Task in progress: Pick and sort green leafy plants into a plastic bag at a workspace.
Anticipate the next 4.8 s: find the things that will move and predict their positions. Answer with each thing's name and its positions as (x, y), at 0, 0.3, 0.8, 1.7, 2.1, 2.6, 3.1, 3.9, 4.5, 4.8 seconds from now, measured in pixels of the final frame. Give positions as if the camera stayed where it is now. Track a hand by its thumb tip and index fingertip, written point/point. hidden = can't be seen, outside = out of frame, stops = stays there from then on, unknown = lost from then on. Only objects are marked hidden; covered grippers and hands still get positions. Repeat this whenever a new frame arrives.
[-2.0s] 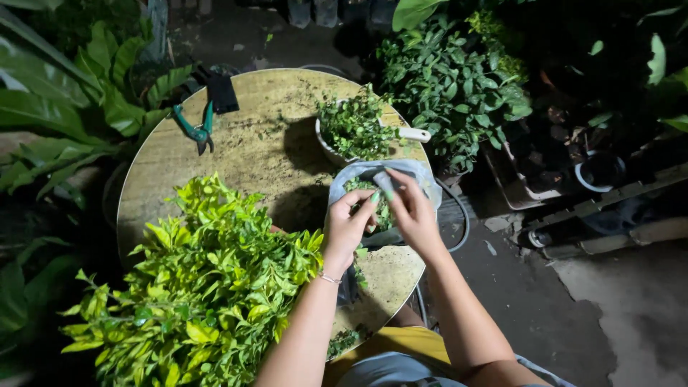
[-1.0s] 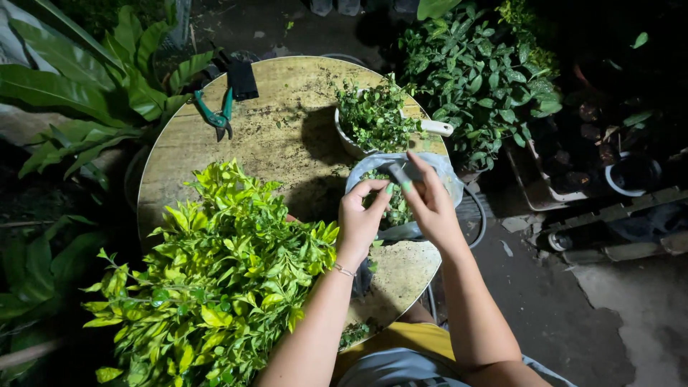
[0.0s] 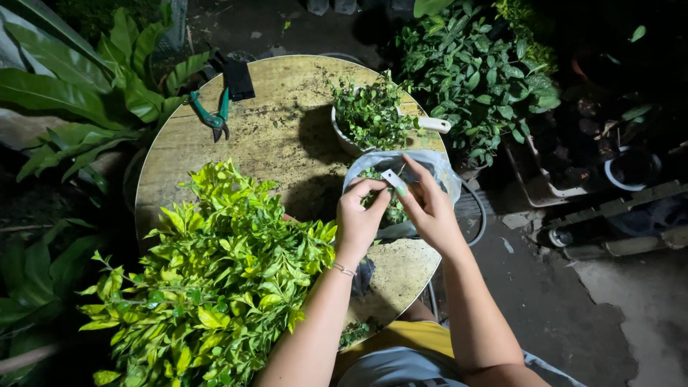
small knife with wooden handle: (398, 184) (396, 181) (404, 172) (399, 180) (397, 183) (411, 188) stops
left hand: (387, 192)/(385, 187) (390, 190)/(388, 185) (393, 189)/(394, 180) (390, 190)/(385, 179) (388, 190)/(385, 188) (387, 192)/(384, 184) (388, 192)/(372, 178) (390, 197)/(376, 184) (381, 187)/(385, 182) (377, 186)/(387, 185)
right hand: (398, 192)/(403, 157) (398, 189)/(402, 155) (405, 182)/(402, 155) (407, 194)/(395, 170) (400, 198)/(399, 167) (412, 203)/(419, 157) (416, 202)/(426, 157) (432, 177)/(445, 150) (385, 210)/(383, 199) (389, 204)/(387, 198)

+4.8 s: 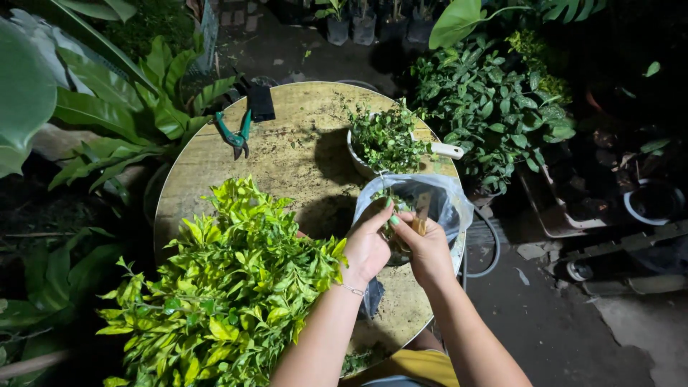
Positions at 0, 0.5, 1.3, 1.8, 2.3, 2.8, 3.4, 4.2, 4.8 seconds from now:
small knife with wooden handle: (421, 213) hidden hidden hidden hidden hidden (390, 191) (486, 163) (434, 206)
clear plastic bag of leaves: (413, 216) (413, 216) (413, 216) (406, 215) (409, 226) (414, 263) (416, 272) (425, 237) (411, 218)
small leafy sprig: (394, 203) (395, 198) (363, 115) hidden hidden hidden hidden hidden hidden
small leafy sprig: hidden hidden hidden hidden hidden hidden (388, 183) (450, 153) (407, 194)
left hand: (386, 205)/(396, 204) (387, 211)/(386, 201) (367, 202)/(367, 196) (367, 205)/(359, 194) (390, 228)/(387, 211) (377, 256)/(378, 257) (375, 268)/(376, 269) (373, 229)/(374, 222) (397, 205)/(398, 200)
right hand: (398, 223)/(395, 218) (413, 198)/(413, 195) (360, 139)/(363, 140) (411, 145)/(417, 142) (445, 234)/(452, 236) (451, 262)/(455, 258) (401, 188)/(391, 177) (455, 176)/(458, 171) (409, 214)/(411, 215)

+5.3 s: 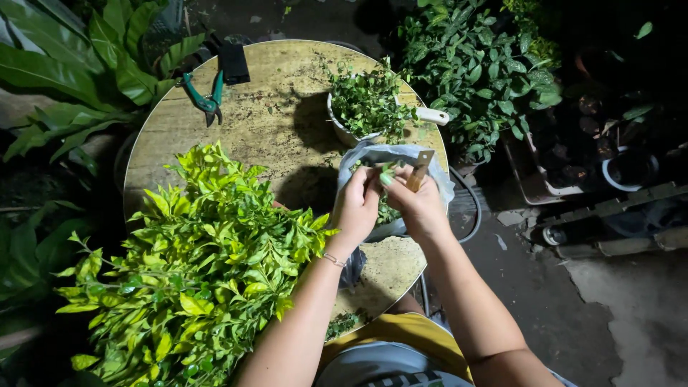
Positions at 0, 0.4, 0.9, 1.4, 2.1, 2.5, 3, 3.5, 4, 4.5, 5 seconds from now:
small knife with wooden handle: (419, 171) (424, 159) (423, 179) (422, 184) (393, 180) (393, 174) (390, 183) (392, 184) (397, 170) (397, 171) (404, 171)
small leafy sprig: (385, 173) (383, 174) (377, 182) (382, 193) (379, 201) (378, 204) (380, 204) (379, 204) (377, 210) (380, 211) (385, 210)
left hand: (378, 180)/(379, 175) (383, 181)/(382, 184) (369, 172)/(373, 178) (382, 182)/(380, 184) (380, 180)/(378, 187) (381, 181)/(378, 190) (379, 182)/(380, 188) (381, 181)/(385, 184) (378, 184)/(382, 193) (383, 186)/(389, 194) (388, 186)/(393, 187)
right hand: (390, 180)/(388, 172) (397, 169)/(406, 176) (404, 183)/(411, 188) (433, 169)/(400, 189) (393, 190)/(392, 177) (396, 187)/(393, 175) (393, 191)/(390, 171) (397, 191)/(394, 169) (399, 180)/(399, 162) (403, 183)/(401, 167) (406, 180)/(399, 170)

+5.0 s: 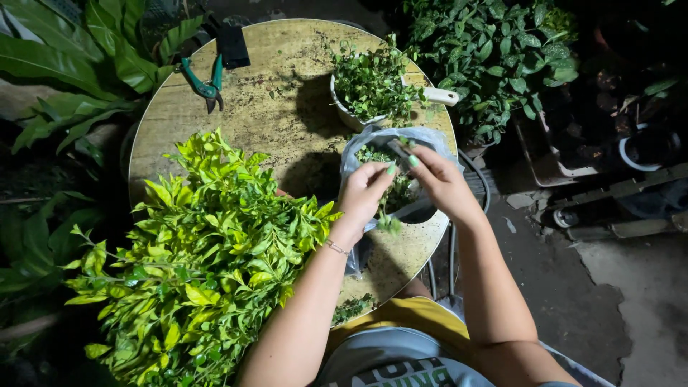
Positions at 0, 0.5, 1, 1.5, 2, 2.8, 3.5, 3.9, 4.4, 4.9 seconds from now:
small knife with wooden handle: (406, 157) (401, 171) (414, 150) (401, 166) (404, 155) (416, 151) (407, 170) (407, 161) (404, 164) (414, 150)
left hand: (391, 173)/(396, 174) (384, 173)/(389, 171) (385, 166)/(391, 169) (386, 168)/(387, 160) (396, 177)/(398, 168) (389, 173)/(399, 169) (389, 176)/(398, 175) (387, 174)/(398, 170) stops
right hand: (409, 166)/(401, 156) (404, 180)/(398, 157) (416, 165)/(411, 162) (404, 175)/(399, 155) (411, 167)/(405, 147) (417, 164)/(410, 150) (412, 178)/(404, 154) (411, 172)/(402, 154) (407, 176)/(401, 153) (415, 160)/(408, 140)

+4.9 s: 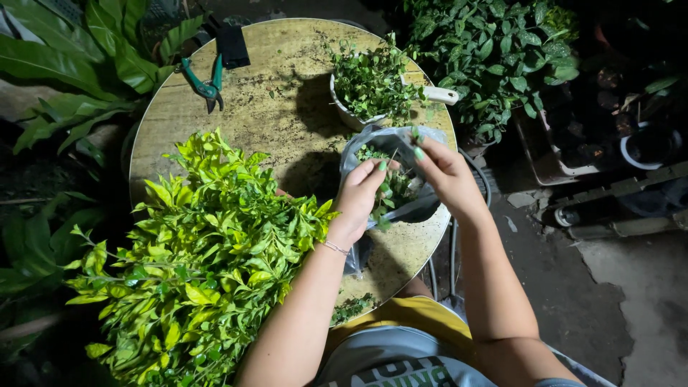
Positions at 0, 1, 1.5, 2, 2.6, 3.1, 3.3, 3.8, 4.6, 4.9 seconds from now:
small knife with wooden handle: (414, 149) (426, 168) (428, 173) hidden hidden (365, 143) (362, 156) (374, 121) (439, 56) (470, 86)
clear plastic bag of leaves: (398, 175) (398, 175) (398, 175) (382, 175) (398, 218) (408, 220) (406, 217) (407, 215) (397, 191) (393, 200)
small leafy sprig: (385, 191) (382, 177) (385, 160) (341, 74) hidden hidden hidden hidden hidden hidden
long leafy sprig: hidden hidden hidden hidden hidden hidden (348, 166) (357, 151) (382, 103) (391, 128)
left hand: (383, 168)/(394, 166) (368, 161)/(379, 155) (362, 155)/(362, 149) (397, 229)/(391, 210) (376, 258)/(378, 254) (383, 274)/(392, 255) (387, 275)/(395, 244) (392, 266)/(386, 224) (397, 229)/(362, 172) (412, 207)/(395, 189)
right hand: (415, 158)/(408, 139) (407, 173)/(414, 179) (406, 176)/(407, 174) (351, 77)/(358, 69) (342, 88)/(353, 77) (372, 148)/(361, 142) (368, 164)/(365, 157) (359, 136)/(361, 135) (412, 69)/(417, 69) (435, 96)/(439, 99)

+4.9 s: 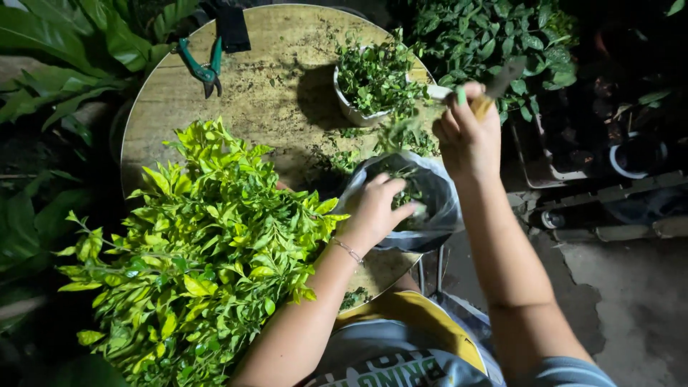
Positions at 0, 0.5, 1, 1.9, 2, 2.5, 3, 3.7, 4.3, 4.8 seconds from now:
small knife with wooden handle: (492, 91) (469, 153) (418, 167) (402, 163) (402, 163) (410, 161) (404, 161) (404, 161) (410, 162) (417, 143)
long leafy sprig: (406, 129) (410, 170) (389, 180) (387, 189) (387, 190) (385, 191) (386, 193) (384, 196) (383, 196) (379, 198)
left hand: (420, 209)/(403, 189) (409, 176)/(405, 170) (390, 165)/(389, 168) (390, 168)/(383, 178) (389, 168)/(382, 177) (389, 166)/(383, 178) (393, 168)/(391, 177) stops
right hand: (455, 99)/(459, 102) (440, 157)/(443, 158) (423, 170)/(420, 136) (403, 181)/(406, 143) (402, 179)/(404, 144) (420, 171)/(419, 140) (407, 175)/(408, 138) (406, 177)/(408, 140) (418, 172)/(417, 137) (415, 159)/(417, 128)

